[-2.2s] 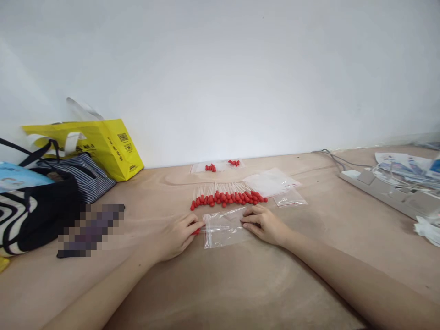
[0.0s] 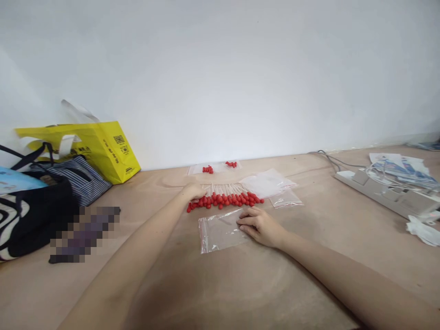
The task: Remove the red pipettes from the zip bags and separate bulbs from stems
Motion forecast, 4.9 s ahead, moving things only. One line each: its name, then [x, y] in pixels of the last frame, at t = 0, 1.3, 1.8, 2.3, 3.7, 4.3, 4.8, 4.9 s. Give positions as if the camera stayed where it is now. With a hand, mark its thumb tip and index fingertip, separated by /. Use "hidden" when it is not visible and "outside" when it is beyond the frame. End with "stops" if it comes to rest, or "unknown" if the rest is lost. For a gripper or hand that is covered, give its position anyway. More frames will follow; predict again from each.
clear zip bag: [221, 231] [261, 186] [262, 182] [273, 180] stops
right hand: [242, 228]/[237, 228] [276, 183]/[276, 186] [270, 191]/[275, 189] [287, 178]/[296, 175] [234, 209]/[231, 198] [227, 217]/[224, 212] [224, 219]/[227, 221] [224, 219]/[228, 222]

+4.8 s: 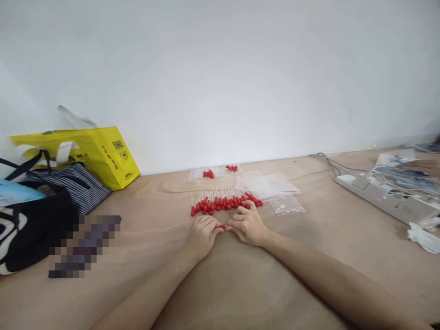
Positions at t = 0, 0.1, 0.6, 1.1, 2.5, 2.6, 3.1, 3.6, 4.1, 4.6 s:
red pipette bulb: [221, 226] [221, 227] [221, 226] [202, 222] [192, 225] stops
red pipette bulb: hidden hidden hidden hidden [201, 195] [200, 196] [217, 230] [220, 235] stops
clear pipette stem: [228, 226] [228, 227] [228, 227] [227, 213] [221, 225] stops
clear pipette stem: hidden hidden hidden hidden [208, 188] [209, 187] [227, 229] [227, 235] stops
left hand: [223, 227]/[222, 230] [222, 227]/[221, 232] [220, 227]/[219, 234] [205, 223]/[208, 218] [203, 196]/[201, 201] [203, 201]/[202, 205] [217, 232]/[219, 230] [219, 235]/[218, 240] stops
right hand: [228, 227]/[230, 228] [228, 227]/[231, 229] [227, 228]/[230, 229] [235, 220]/[227, 216] [237, 219]/[234, 218] [238, 217]/[234, 211] [227, 232]/[225, 230] [230, 235]/[229, 237] stops

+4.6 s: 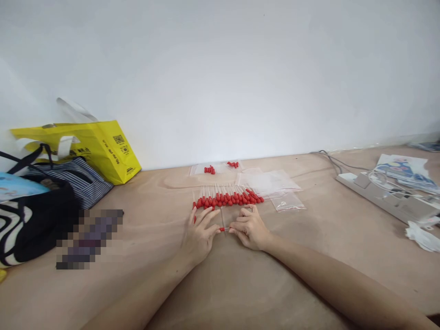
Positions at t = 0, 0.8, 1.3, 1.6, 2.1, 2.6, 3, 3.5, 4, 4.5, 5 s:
red pipette bulb: [221, 229] [212, 214] stops
red pipette bulb: hidden hidden [195, 206] [195, 206] [193, 208] [220, 226] [224, 232] [223, 231] [198, 219] [200, 217] [197, 222]
clear pipette stem: [229, 230] [228, 219] [228, 219] [228, 219] [228, 219] hidden hidden hidden hidden hidden hidden
clear pipette stem: hidden hidden hidden hidden [205, 198] [231, 225] [231, 232] [230, 231] [230, 218] stops
left hand: [217, 228]/[219, 233] [207, 218]/[204, 214] [196, 219]/[194, 211] [196, 208]/[193, 207] [193, 212]/[192, 212] [217, 230]/[220, 224] [220, 233]/[224, 234] [218, 234]/[223, 235] [203, 219]/[200, 215] [197, 216]/[194, 216] [190, 204]/[188, 205]
right hand: [230, 230]/[232, 233] [231, 218]/[226, 219] [235, 224]/[232, 223] [237, 221]/[234, 222] [238, 221]/[231, 215] [231, 226]/[229, 226] [232, 230]/[230, 231] [234, 229]/[232, 232] [243, 218]/[234, 212] [235, 221]/[229, 220] [235, 222]/[228, 220]

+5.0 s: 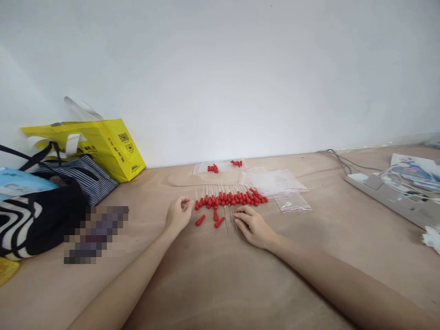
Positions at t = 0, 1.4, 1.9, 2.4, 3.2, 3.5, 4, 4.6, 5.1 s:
red pipette bulb: [197, 205] [218, 224] [224, 228] [206, 223] [209, 217] [209, 217] [209, 217] hidden hidden
clear pipette stem: hidden [228, 222] [232, 228] [238, 222] [231, 219] [227, 218] hidden hidden hidden
left hand: [193, 203]/[191, 204] [221, 227]/[220, 222] [218, 228]/[224, 227] [207, 226]/[212, 227] [206, 223]/[202, 216] [205, 224]/[204, 220] [200, 207]/[197, 205] [209, 202]/[209, 200] [201, 199]/[201, 198]
right hand: [238, 222]/[231, 219] [229, 224]/[226, 221] [234, 227]/[233, 229] [238, 222]/[236, 224] [234, 216]/[226, 215] [228, 220]/[225, 223] [229, 225]/[229, 223] [241, 219]/[239, 223] [241, 218]/[239, 221]

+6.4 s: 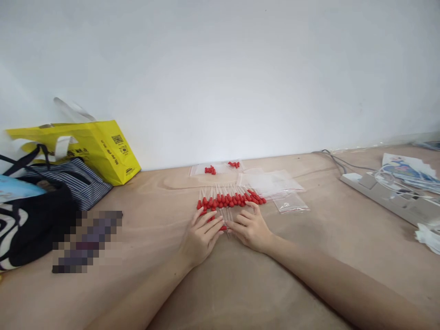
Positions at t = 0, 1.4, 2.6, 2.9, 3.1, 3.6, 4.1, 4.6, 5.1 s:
red pipette bulb: [223, 227] [221, 230] [202, 220] [202, 220] [202, 220] hidden hidden hidden hidden
red pipette bulb: hidden hidden [199, 205] [206, 206] [205, 206] [206, 225] [220, 228] stops
clear pipette stem: hidden hidden hidden hidden hidden [223, 216] [230, 227] [230, 231] [231, 231]
left hand: [221, 231]/[228, 224] [216, 232]/[223, 234] [195, 204]/[193, 209] [208, 197]/[201, 203] [208, 197]/[202, 204] [208, 224]/[208, 226] [221, 231]/[223, 224] [219, 232]/[225, 228] [217, 232]/[224, 232]
right hand: [230, 228]/[227, 226] [237, 226]/[235, 228] [233, 222]/[229, 222] [239, 218]/[236, 223] [240, 218]/[238, 222] [240, 221]/[233, 212] [232, 226]/[226, 226] [232, 229]/[229, 231] [232, 230]/[231, 231]

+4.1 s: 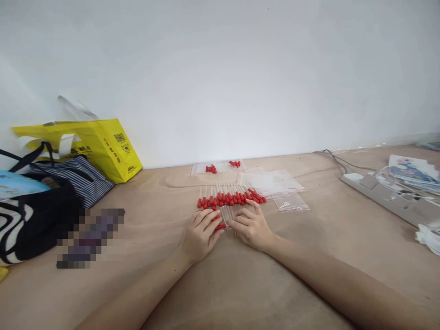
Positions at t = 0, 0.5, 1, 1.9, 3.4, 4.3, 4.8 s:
red pipette bulb: [220, 226] [222, 229] [222, 229] [204, 219] hidden hidden hidden
red pipette bulb: hidden hidden hidden hidden [208, 226] [223, 225] [224, 228]
clear pipette stem: hidden hidden hidden hidden [226, 219] [230, 224] [231, 228]
left hand: [221, 229]/[223, 222] [219, 230]/[225, 226] [217, 229]/[224, 230] [212, 221]/[202, 222] [210, 225]/[214, 224] [221, 226]/[227, 224] [217, 227]/[225, 227]
right hand: [232, 224]/[226, 224] [232, 227]/[229, 229] [232, 228]/[231, 229] [239, 219]/[232, 217] [237, 224]/[233, 212] [232, 225]/[227, 223] [233, 226]/[231, 228]

